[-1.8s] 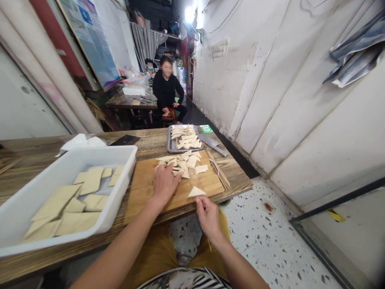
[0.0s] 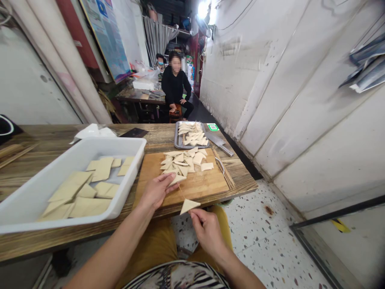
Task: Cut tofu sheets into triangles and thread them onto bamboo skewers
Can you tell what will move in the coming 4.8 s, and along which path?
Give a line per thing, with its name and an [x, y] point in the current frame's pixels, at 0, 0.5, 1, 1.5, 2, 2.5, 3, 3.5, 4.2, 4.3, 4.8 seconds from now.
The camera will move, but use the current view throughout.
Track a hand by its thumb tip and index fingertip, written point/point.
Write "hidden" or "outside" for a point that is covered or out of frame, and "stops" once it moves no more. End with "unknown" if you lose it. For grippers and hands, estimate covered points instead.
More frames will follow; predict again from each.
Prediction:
bamboo skewer with tofu: [189, 206] [190, 205] [192, 199] [201, 193] [201, 195] [187, 204] stops
tofu triangle: [177, 179] [181, 182] [191, 189] [199, 185] [197, 186] [182, 196] stops
left hand: [175, 175]/[176, 174] [179, 179]/[179, 178] [189, 186]/[189, 186] [175, 176]/[171, 169] [166, 177]/[169, 174] [169, 180]/[166, 174] [177, 181]/[173, 179] [169, 176]/[170, 175] [172, 177]/[172, 177] stops
right hand: [193, 214]/[186, 220] [194, 212]/[187, 219] [196, 207]/[189, 210] [206, 203]/[199, 204] [204, 204]/[198, 205] [193, 214]/[185, 216] [195, 214]/[188, 217] [192, 216]/[186, 223] stops

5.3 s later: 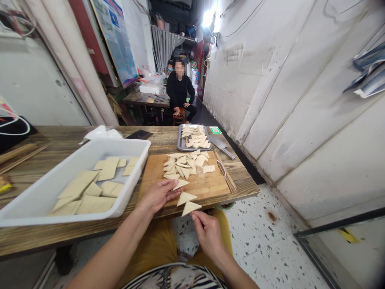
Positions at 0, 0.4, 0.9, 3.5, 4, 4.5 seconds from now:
right hand: [195, 215]/[188, 220] [195, 214]/[188, 218] [196, 214]/[190, 212] unknown

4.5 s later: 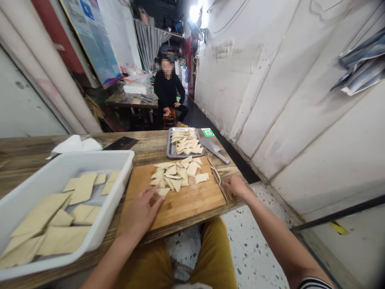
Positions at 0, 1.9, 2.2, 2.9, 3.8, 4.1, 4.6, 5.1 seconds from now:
bamboo skewer: hidden hidden [188, 241] [175, 226] [178, 229] [176, 227] [176, 225] [176, 224]
tofu triangle: [162, 192] [162, 192] [162, 192] [157, 192] [161, 194] [166, 195] [167, 195] [169, 196]

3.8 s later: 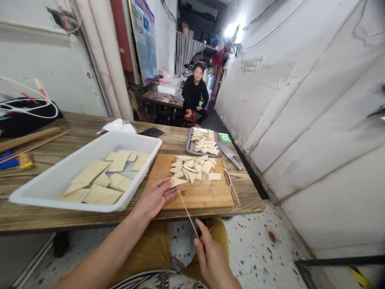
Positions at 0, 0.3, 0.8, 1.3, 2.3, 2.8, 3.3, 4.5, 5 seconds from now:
bamboo skewer: [188, 215] [188, 211] [188, 209] [188, 209] [190, 208] [202, 203] [204, 205] [192, 209] [193, 208]
tofu triangle: [178, 181] [182, 183] [183, 183] [184, 185] [188, 192] [203, 197] [204, 202] [193, 208] [194, 206]
tofu triangle: hidden hidden hidden hidden hidden [193, 177] [190, 178] [184, 183] [185, 183]
left hand: [174, 182]/[174, 180] [177, 182]/[179, 180] [177, 183]/[180, 182] [179, 185]/[181, 183] [185, 189]/[186, 189] [189, 183]/[189, 180] [191, 182]/[190, 175] [181, 182]/[182, 180] [182, 183]/[182, 180]
right hand: [197, 240]/[196, 220] [193, 230]/[187, 216] [195, 231]/[189, 218] [196, 231]/[189, 217] [195, 227]/[187, 228] [204, 213]/[196, 216] [207, 216]/[199, 220] [198, 223]/[190, 227] [198, 221]/[191, 227]

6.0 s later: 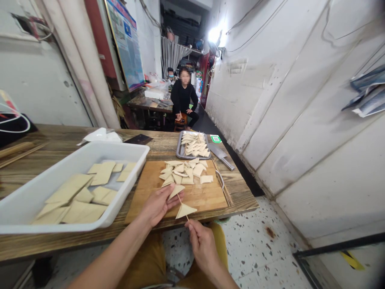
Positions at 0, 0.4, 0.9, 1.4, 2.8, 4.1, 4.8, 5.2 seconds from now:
bamboo skewer: [185, 211] [185, 212] [185, 212] [186, 211] [192, 209] [197, 210] [200, 209] [194, 211]
tofu triangle: [185, 210] [185, 212] [185, 211] [185, 209] [193, 211] [199, 213] [202, 213] [196, 215]
tofu triangle: [176, 190] [176, 191] [178, 193] [179, 193] [185, 191] [195, 203] [198, 202] [191, 204]
left hand: [175, 187]/[179, 186] [175, 187]/[178, 188] [177, 189]/[180, 189] [178, 190]/[181, 190] [191, 202]/[194, 203] [177, 182]/[185, 182] [180, 175]/[182, 174] [174, 181]/[177, 175]
right hand: [191, 226]/[183, 232] [191, 227]/[184, 234] [191, 226]/[184, 233] [192, 224]/[183, 231] [196, 224]/[188, 230] [201, 223]/[195, 229] [204, 224]/[197, 227] [199, 227]/[192, 231]

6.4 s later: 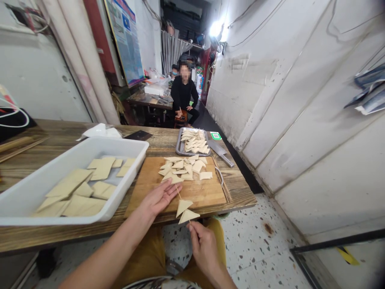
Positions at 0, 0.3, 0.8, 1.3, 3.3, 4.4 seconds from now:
bamboo skewer: [186, 211] [186, 211] [186, 211] [184, 210] [196, 185] [202, 144]
tofu triangle: [188, 216] [188, 215] [187, 216] [186, 215] [201, 191] [204, 142]
tofu triangle: [183, 206] [183, 206] [183, 205] [182, 204] [195, 184] hidden
tofu triangle: [176, 180] [177, 180] [177, 181] [179, 182] [189, 176] hidden
left hand: [171, 181]/[171, 180] [172, 181]/[172, 181] [172, 183]/[172, 181] [174, 185]/[173, 183] [163, 188]/[162, 180] unknown
right hand: [192, 227]/[185, 237] [192, 226]/[186, 237] [192, 226]/[185, 236] [190, 226]/[183, 235] [207, 198]/[200, 201] [203, 130]/[204, 129]

